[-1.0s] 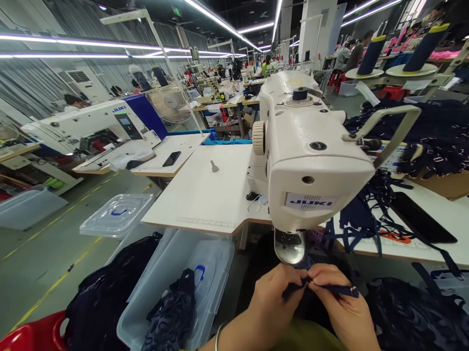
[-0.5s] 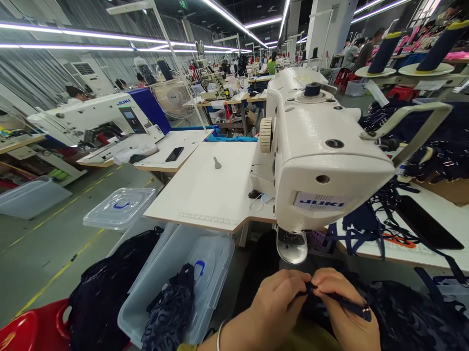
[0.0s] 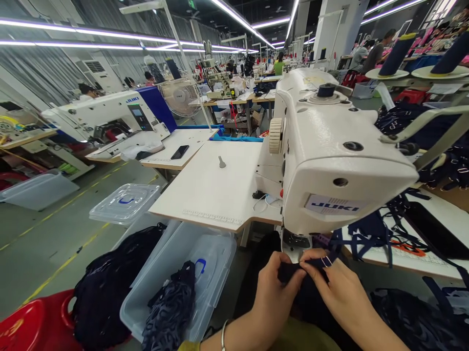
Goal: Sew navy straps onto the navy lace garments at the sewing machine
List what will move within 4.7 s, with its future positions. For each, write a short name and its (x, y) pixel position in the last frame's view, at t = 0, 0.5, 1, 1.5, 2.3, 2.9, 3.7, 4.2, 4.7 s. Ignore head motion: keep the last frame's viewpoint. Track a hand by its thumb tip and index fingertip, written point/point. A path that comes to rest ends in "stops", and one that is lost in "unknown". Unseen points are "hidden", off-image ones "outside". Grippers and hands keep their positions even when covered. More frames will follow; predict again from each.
navy lace garment: (308, 300) (310, 272) (313, 272) (312, 265) (313, 268) (306, 263) (280, 274) (304, 285) (304, 290)
navy strap with slider: (322, 261) (315, 241) hidden hidden hidden hidden hidden hidden hidden
left hand: (300, 272)/(292, 268) (301, 277)/(310, 266) (299, 267)/(309, 258) (305, 265)/(304, 246) (305, 264)/(304, 244) (308, 262)/(302, 243) (261, 260)/(274, 265) (277, 291)/(282, 270) (292, 292)/(291, 294)
right hand: (308, 263)/(304, 263) (305, 244)/(306, 237) (311, 229)/(311, 238) (306, 222)/(298, 222) (304, 221)/(296, 222) (312, 222)/(306, 222) unknown

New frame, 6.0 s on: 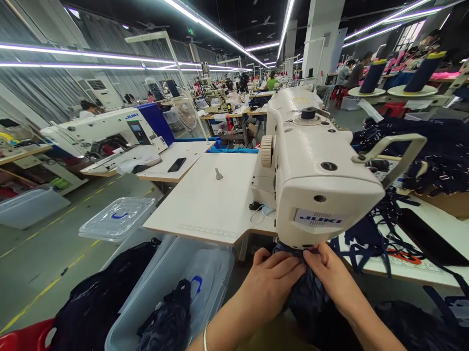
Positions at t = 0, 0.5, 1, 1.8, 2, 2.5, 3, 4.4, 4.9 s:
navy lace garment: (308, 292) (306, 284) (307, 284) (307, 284) (308, 285) (303, 279) (307, 285) (303, 277) (315, 287)
left hand: (294, 280)/(308, 269) (287, 270)/(297, 255) (288, 269)/(297, 253) (288, 268)/(293, 252) (290, 269)/(296, 252) (295, 285)/(293, 255) (297, 284)/(300, 259) (288, 276)/(298, 256) (287, 284)/(298, 262)
right hand: (305, 249)/(302, 250) (304, 241)/(303, 248) (306, 241)/(301, 244) (305, 242)/(301, 239) (306, 242)/(303, 241) (307, 243)/(307, 248) (308, 244)/(310, 248) (310, 239)/(298, 241) (332, 251)/(322, 262)

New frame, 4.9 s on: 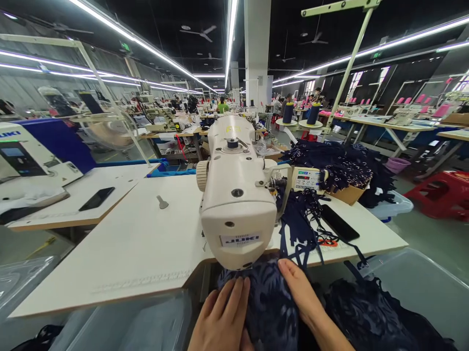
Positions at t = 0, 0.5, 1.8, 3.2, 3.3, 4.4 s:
navy lace garment: (267, 307) hidden (245, 317) (250, 327) (250, 325) (258, 320)
navy strap with slider: hidden hidden (380, 167) (260, 272) (260, 271) hidden
right hand: (279, 261)/(274, 276) (294, 261)/(291, 267) (388, 153)/(379, 155) (254, 270)/(258, 271) (255, 272)/(258, 272) (255, 260)/(252, 258)

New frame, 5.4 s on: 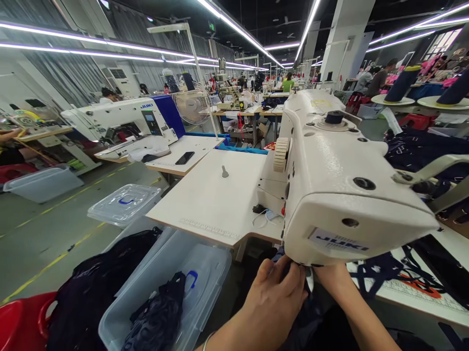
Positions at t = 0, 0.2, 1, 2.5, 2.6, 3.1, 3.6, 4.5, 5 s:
navy lace garment: (308, 312) (306, 312) (304, 315) (308, 309) (310, 316) (312, 345) (296, 324) (309, 314) (312, 314)
left hand: (304, 291)/(308, 270) (305, 293)/(304, 268) (309, 305)/(305, 275) (306, 292)/(305, 272) (306, 292)/(306, 273) (307, 330)/(292, 339) (285, 289)/(292, 275) (307, 293)/(308, 272) (308, 292)/(308, 272)

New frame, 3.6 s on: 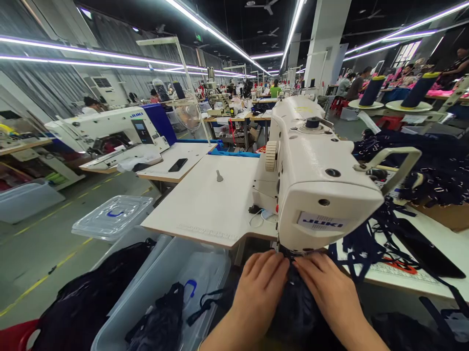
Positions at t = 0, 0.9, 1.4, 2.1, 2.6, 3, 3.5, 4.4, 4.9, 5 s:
navy lace garment: (295, 307) (306, 298) (308, 298) (324, 285) (322, 285) (276, 264) (282, 265) (274, 264) (266, 265) (266, 265)
left hand: (282, 276)/(289, 264) (302, 279)/(302, 260) (303, 277)/(302, 260) (324, 308)/(301, 261) (295, 303)/(297, 263) (246, 276)/(256, 250) (288, 285)/(296, 276) (286, 282)/(296, 265) stops
right hand: (301, 265)/(296, 262) (307, 252)/(308, 254) (307, 252)/(307, 250) (348, 273)/(350, 272) (373, 282)/(382, 298) (306, 259)/(308, 258) (313, 266)/(309, 257) (306, 256)/(302, 263) (305, 257)/(300, 262) (305, 257)/(298, 259)

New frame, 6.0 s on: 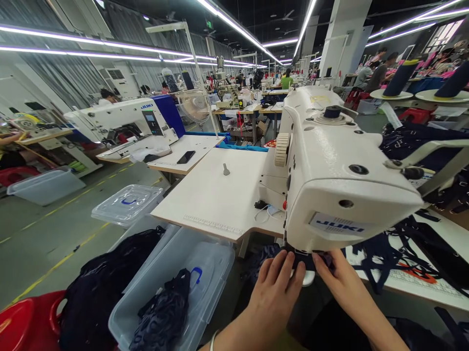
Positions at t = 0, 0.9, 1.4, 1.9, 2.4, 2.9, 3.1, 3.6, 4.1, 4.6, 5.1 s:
navy lace garment: (273, 261) (332, 337) (335, 327) (337, 317) (308, 325) (310, 325) (311, 327) (319, 331) (311, 320) (313, 331) (314, 336)
navy strap with slider: hidden hidden (229, 272) (222, 253) (294, 288) (309, 286) (308, 290) (317, 292) (290, 287) (299, 290) (330, 310)
left hand: (297, 283)/(302, 265) (293, 289)/(274, 300) (208, 268)/(202, 276) (207, 227)/(206, 224) (298, 284)/(299, 295) (299, 293)/(302, 287) (300, 296)/(302, 297) (304, 304)/(305, 306) (292, 302)/(290, 309) (316, 322)/(307, 323) (307, 329)/(305, 333)

